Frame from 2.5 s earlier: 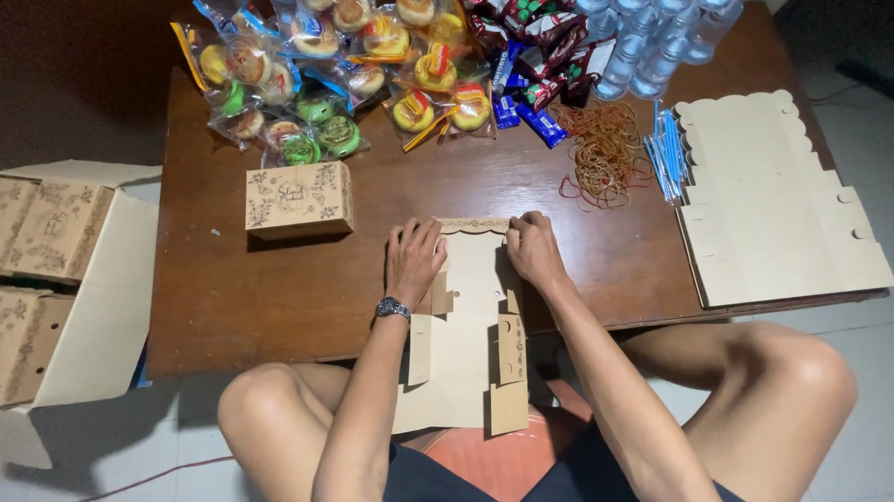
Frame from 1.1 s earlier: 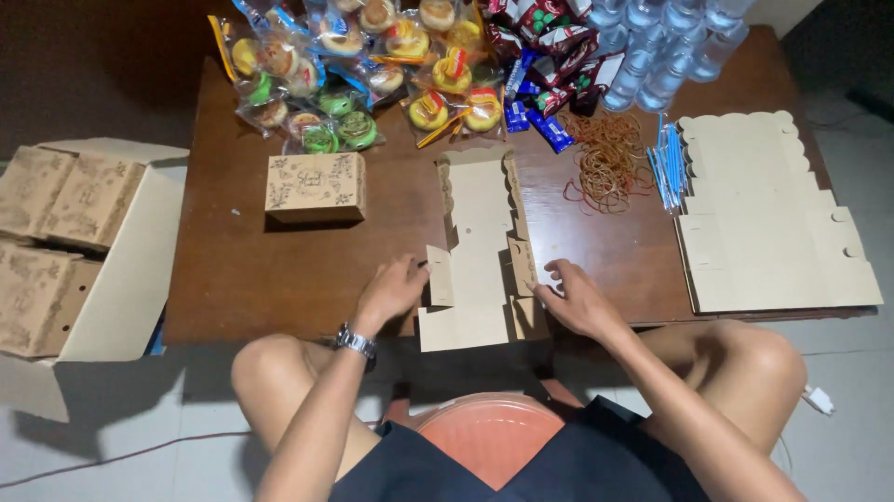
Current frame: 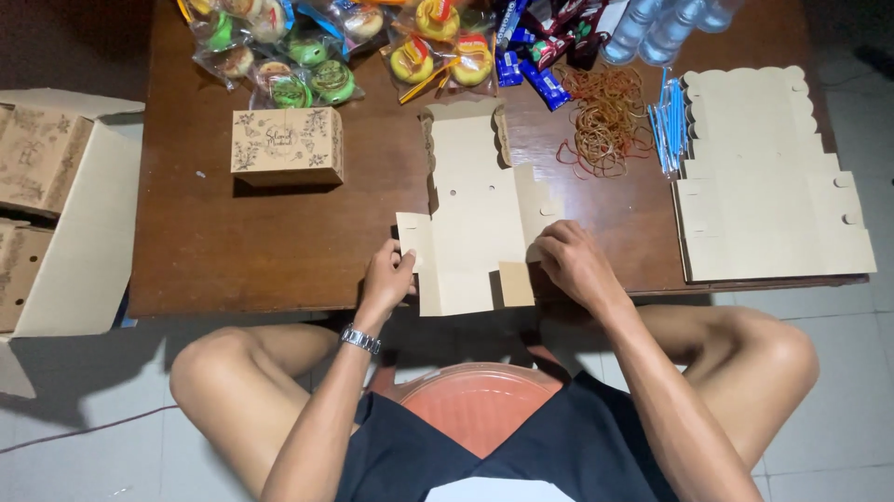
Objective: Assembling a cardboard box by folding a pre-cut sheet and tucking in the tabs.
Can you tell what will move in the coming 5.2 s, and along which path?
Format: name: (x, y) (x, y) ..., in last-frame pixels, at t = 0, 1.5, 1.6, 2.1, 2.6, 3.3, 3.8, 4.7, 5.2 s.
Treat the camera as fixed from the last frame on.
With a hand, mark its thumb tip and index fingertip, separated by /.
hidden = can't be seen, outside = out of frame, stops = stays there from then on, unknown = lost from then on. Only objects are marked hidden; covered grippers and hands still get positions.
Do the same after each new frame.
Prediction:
pre-cut cardboard box sheet: (475, 216) (468, 197) (469, 196) stops
left hand: (410, 254)/(411, 254) (436, 257)/(432, 257) (437, 254)/(429, 258) (440, 248)/(428, 247) (445, 249)/(435, 240) (445, 250)/(434, 243) (441, 248)/(435, 242) (442, 257)/(431, 245) (442, 261)/(433, 243)
right hand: (544, 261)/(537, 248) (534, 246)/(547, 247) (534, 239)/(550, 244) (528, 220)/(554, 222) (522, 216)/(548, 211) (448, 256)/(451, 252) (449, 258)/(444, 247) (452, 256)/(446, 244) (452, 265)/(447, 245)

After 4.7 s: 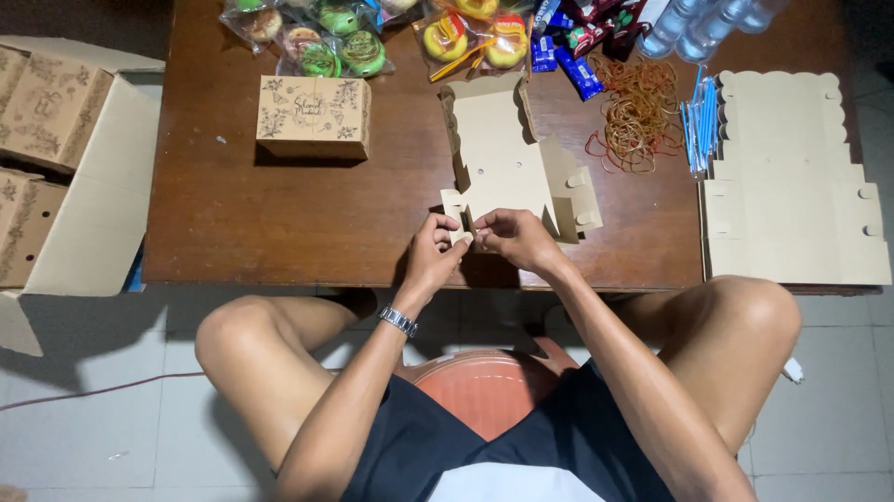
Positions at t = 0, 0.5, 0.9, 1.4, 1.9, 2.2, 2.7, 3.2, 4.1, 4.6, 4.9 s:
left hand: (466, 241)/(455, 228) (467, 245)/(457, 226) (467, 245)/(457, 225) (468, 247)/(454, 225) (473, 243)/(460, 224) (476, 242)/(453, 225) (474, 246)/(464, 223) (476, 247)/(465, 223) (472, 251)/(465, 227) (480, 248)/(470, 238) (477, 242)/(467, 242)

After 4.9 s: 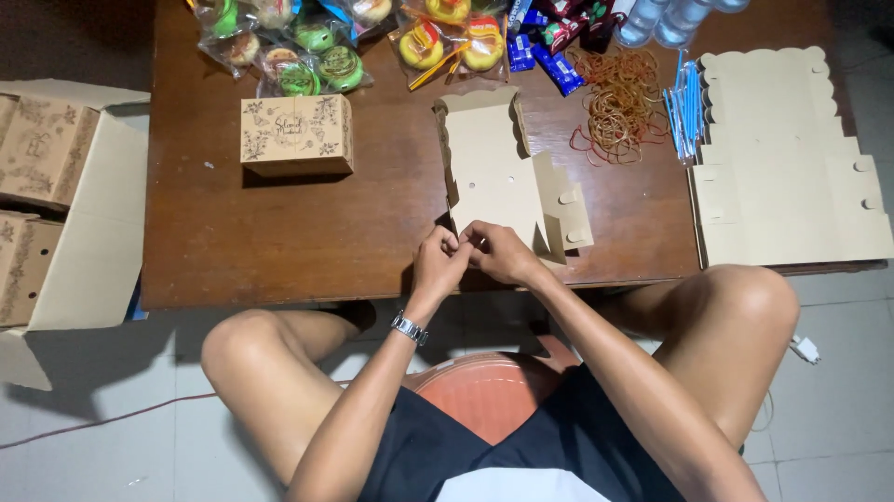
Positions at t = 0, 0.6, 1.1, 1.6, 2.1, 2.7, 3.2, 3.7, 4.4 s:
left hand: (466, 246)/(456, 247) (553, 257)/(534, 258) (553, 254)/(563, 232) (546, 256)/(556, 231) (549, 256)/(557, 229) (551, 254)/(553, 234) (551, 251)/(554, 233) (554, 254)/(552, 233) (546, 251)/(542, 235)
right hand: (465, 252)/(462, 243) (585, 212)/(595, 208) (563, 241)/(558, 245) (551, 243)/(550, 248) (547, 238)/(546, 245) (550, 239)/(550, 243) (555, 240)/(551, 244) (553, 239)/(550, 241) (547, 244)/(545, 245)

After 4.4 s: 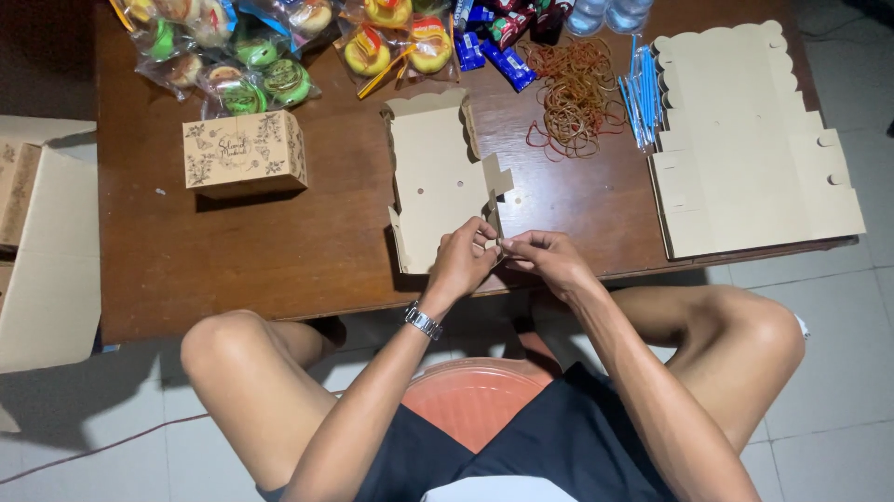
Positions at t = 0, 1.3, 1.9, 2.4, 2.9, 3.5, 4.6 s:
pre-cut cardboard box sheet: (443, 194) (438, 195) (440, 200) (443, 200) (447, 206) (450, 212) (475, 218)
left hand: (499, 255)/(495, 239) (412, 228)/(381, 201) (410, 246)/(397, 193) (421, 241)/(411, 212) (422, 236)/(395, 213) (425, 230)/(404, 215) (441, 252)/(433, 227)
right hand: (504, 246)/(505, 247) (487, 225)/(509, 193) (504, 223)/(500, 185) (498, 220)/(491, 197) (481, 217)/(506, 183) (479, 218)/(501, 200) (437, 236)/(436, 231)

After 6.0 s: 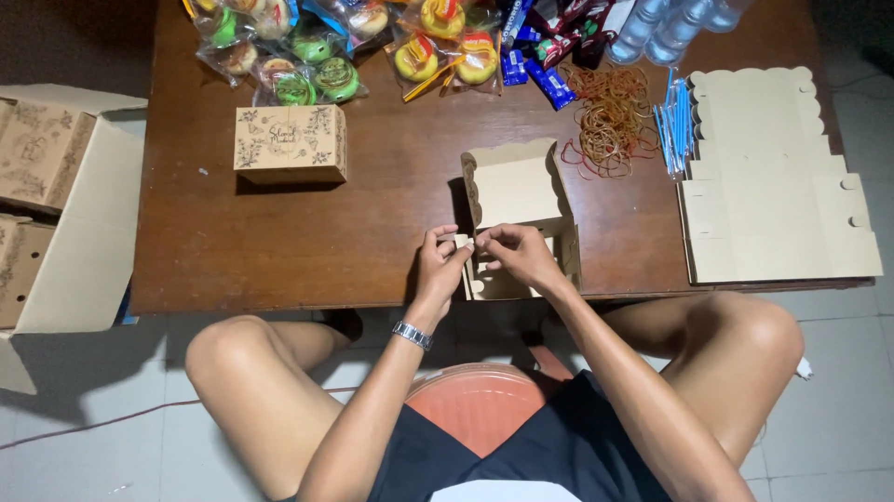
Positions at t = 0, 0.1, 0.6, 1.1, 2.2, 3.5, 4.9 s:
left hand: (469, 247)/(455, 226) (471, 247)/(460, 227) (471, 248)/(462, 232) (469, 244)/(465, 233) (480, 263)/(462, 227) (482, 265)/(468, 225) (563, 230)/(557, 223)
right hand: (478, 245)/(473, 240) (477, 244)/(475, 239) (476, 250)/(475, 240) (475, 252)/(476, 240) (478, 243)/(475, 241) (483, 248)/(466, 238) (574, 235)/(573, 243)

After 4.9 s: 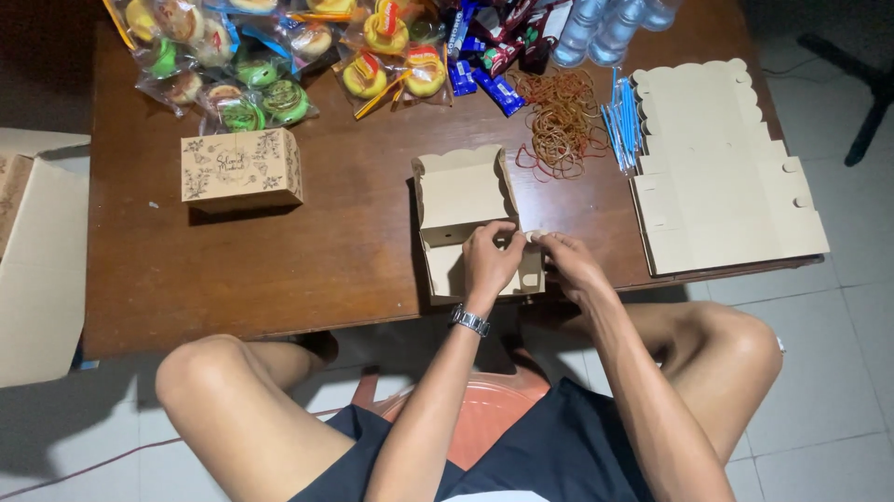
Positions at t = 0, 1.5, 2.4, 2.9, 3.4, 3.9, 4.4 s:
left hand: (520, 234)/(514, 228) (520, 248)/(516, 251) (512, 239)/(514, 238) (512, 236)/(515, 237) (512, 240)/(517, 240) stops
right hand: (533, 238)/(533, 246) (525, 240)/(524, 245) (517, 239)/(523, 245) stops

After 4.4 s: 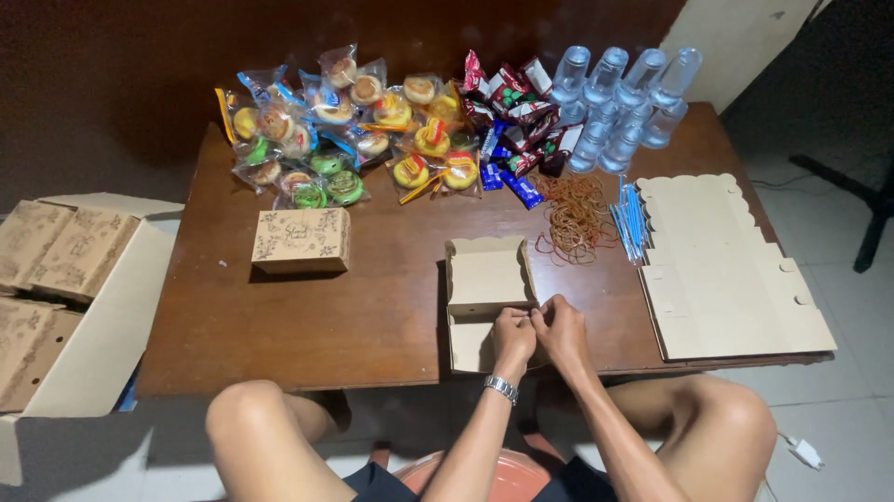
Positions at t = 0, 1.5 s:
left hand: (524, 319)/(529, 316) (438, 306)/(436, 286)
right hand: (534, 312)/(544, 314) (511, 306)/(544, 274)

